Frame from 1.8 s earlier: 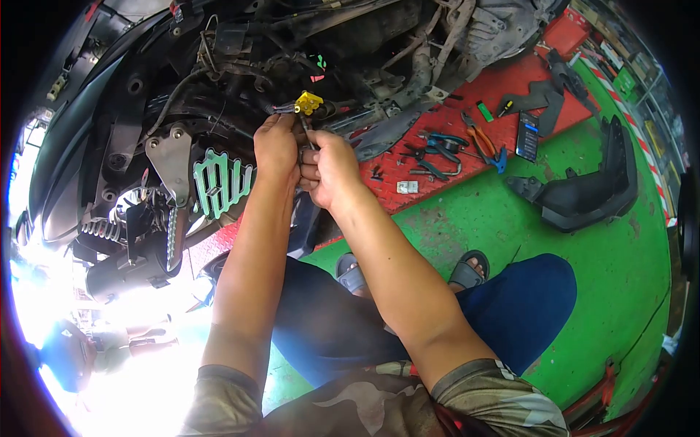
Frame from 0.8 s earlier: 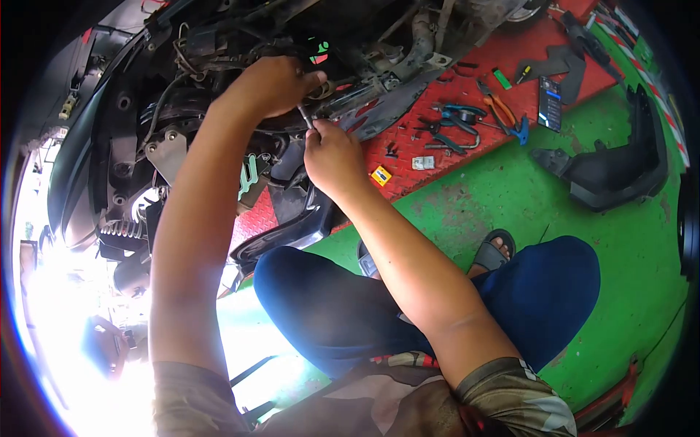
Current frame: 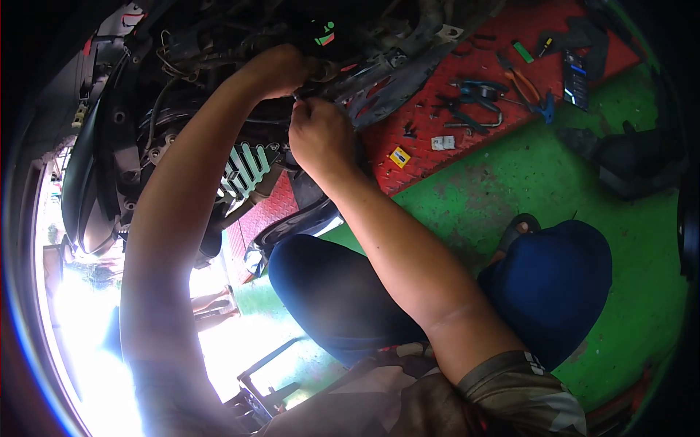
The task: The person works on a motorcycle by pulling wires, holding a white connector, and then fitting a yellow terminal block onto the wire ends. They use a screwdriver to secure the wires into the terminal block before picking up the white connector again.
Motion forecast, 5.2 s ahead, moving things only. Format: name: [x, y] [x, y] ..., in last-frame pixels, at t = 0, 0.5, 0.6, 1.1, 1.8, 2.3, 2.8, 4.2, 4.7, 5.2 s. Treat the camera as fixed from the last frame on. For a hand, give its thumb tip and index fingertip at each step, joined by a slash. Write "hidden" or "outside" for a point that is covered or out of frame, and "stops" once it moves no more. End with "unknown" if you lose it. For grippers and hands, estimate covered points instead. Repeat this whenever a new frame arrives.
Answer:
slim silver screwdriver: [297, 98] [295, 101] [294, 101] [295, 125] [413, 144] [397, 145] [401, 143] stops
left hand: [300, 79]/[299, 83] [299, 80]/[303, 75] [300, 80]/[303, 77] [297, 72]/[310, 66] [291, 68]/[287, 60] [280, 122]/[288, 122] [288, 90]/[294, 89] [281, 114]/[283, 113] [279, 112]/[282, 114] [283, 108]/[286, 114]
right hand: [301, 103]/[300, 113] [299, 104]/[289, 115] [298, 105]/[288, 114] [296, 133]/[291, 147] [421, 162]/[424, 158] [406, 150]/[407, 146] [421, 153]/[418, 143] [416, 194]/[427, 180] [537, 102]/[536, 87] [443, 154]/[443, 136]

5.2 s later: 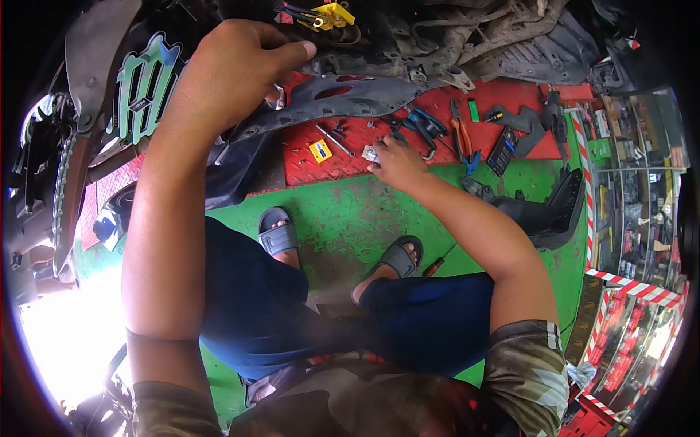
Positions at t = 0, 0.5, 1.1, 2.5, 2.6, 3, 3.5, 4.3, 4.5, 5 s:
white connector: [371, 154] [373, 148] [354, 160] [362, 156] [373, 147] [369, 145] [371, 165] stops
left hand: [308, 48]/[283, 54] [309, 41]/[281, 53] [310, 43]/[281, 55] [296, 39]/[275, 51] [295, 44]/[277, 52] [308, 53]/[303, 58] [334, 42]/[320, 45] [337, 16]/[321, 29] [339, 11]/[322, 27] [334, 19]/[321, 28]
right hand: [374, 167]/[380, 150] [378, 159]/[382, 138] [358, 170]/[357, 146] [360, 170]/[366, 145] [371, 158]/[381, 137] [370, 159]/[382, 140] [399, 27]/[401, 11] [361, 21]/[356, 10] [362, 32]/[358, 20] [346, 30]/[346, 22]

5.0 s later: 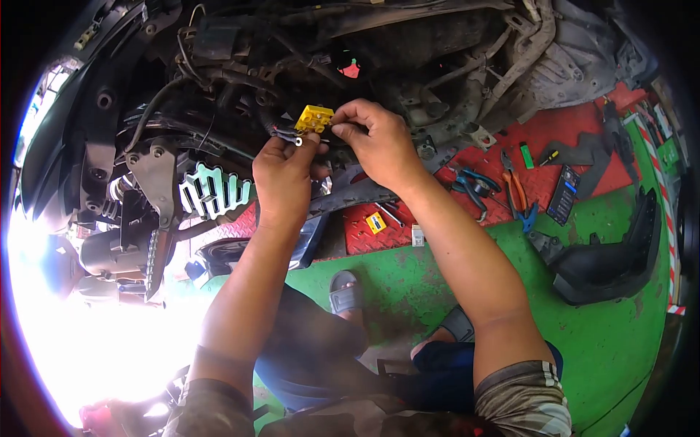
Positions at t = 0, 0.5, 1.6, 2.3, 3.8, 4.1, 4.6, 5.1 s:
left hand: [314, 131]/[315, 136] [310, 131]/[311, 141] [307, 135]/[302, 146] [310, 135]/[310, 148] [312, 122]/[319, 130] [312, 122]/[318, 131] [309, 124]/[319, 135] [314, 137]/[315, 142]
right hand: [338, 129]/[338, 121] [334, 127]/[347, 115] [323, 120]/[338, 112] [323, 119]/[336, 114] [331, 125]/[333, 114] [325, 123]/[312, 100] [345, 112]/[339, 100] [326, 125]/[334, 109]

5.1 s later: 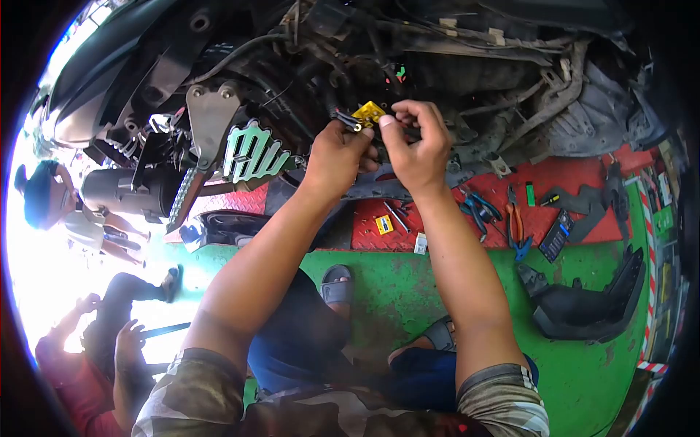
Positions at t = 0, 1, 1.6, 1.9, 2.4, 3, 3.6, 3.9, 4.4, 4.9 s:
wires with ring terminals: [347, 120] [337, 97] [356, 110] [358, 117] [359, 117] hidden hidden hidden hidden hidden
left hand: [370, 128]/[367, 133] [339, 107]/[342, 98] [350, 115]/[356, 104] [353, 115]/[359, 107] [356, 119]/[362, 107] [345, 117]/[346, 112] [351, 111]/[347, 108] [354, 113]/[358, 98] [358, 113]/[364, 96] [359, 117]/[370, 97]
right hand: [387, 120]/[397, 109] [365, 124]/[368, 119] [370, 113]/[371, 114] [369, 119]/[371, 115] [365, 127]/[378, 103] [371, 122]/[377, 107] [372, 116]/[376, 106] [372, 116]/[373, 107] [367, 117]/[368, 104] [366, 116]/[365, 106]

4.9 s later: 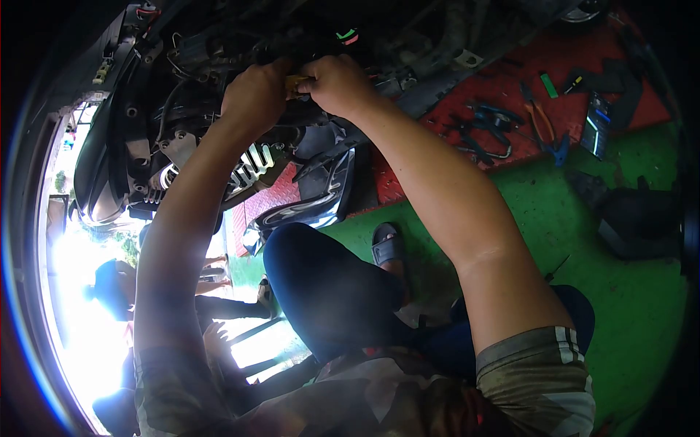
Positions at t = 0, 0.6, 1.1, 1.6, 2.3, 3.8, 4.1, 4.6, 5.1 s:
left hand: [287, 90]/[290, 68] [282, 89]/[276, 80] [281, 88]/[284, 81] [279, 89]/[283, 82] [277, 90]/[283, 84] [279, 90]/[278, 88] [284, 88]/[282, 86] [277, 87]/[289, 79] [281, 87]/[288, 81]
right hand: [299, 84]/[297, 76] [297, 88]/[298, 74] [300, 86]/[300, 72] [303, 89]/[301, 75] [304, 92]/[300, 76] [388, 201]/[390, 194] [386, 171]/[384, 164] [380, 165]/[382, 164] [320, 228]/[314, 220]

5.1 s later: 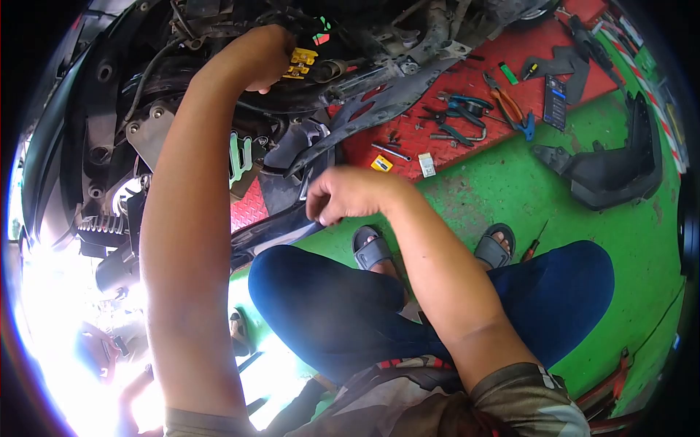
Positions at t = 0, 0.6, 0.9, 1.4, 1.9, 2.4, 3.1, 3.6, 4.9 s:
slim silver screwdriver: [390, 152] [390, 152] [390, 152] [390, 152] [390, 152] [390, 152] [390, 152] [390, 152] [358, 153]
left hand: [280, 65]/[285, 62] [276, 67]/[285, 63] [274, 68]/[284, 68] [272, 76]/[277, 69] [273, 66]/[286, 60] [285, 75]/[291, 64] [287, 75]/[295, 58] [279, 69]/[294, 56] [265, 83]/[287, 68]
right hand: [325, 225]/[315, 219] [307, 70]/[306, 60] [304, 72]/[306, 65] [305, 64]/[308, 62] [301, 68]/[307, 69] [301, 73]/[304, 76] [300, 77]/[291, 77] [331, 134]/[332, 140] [374, 164]/[383, 168]

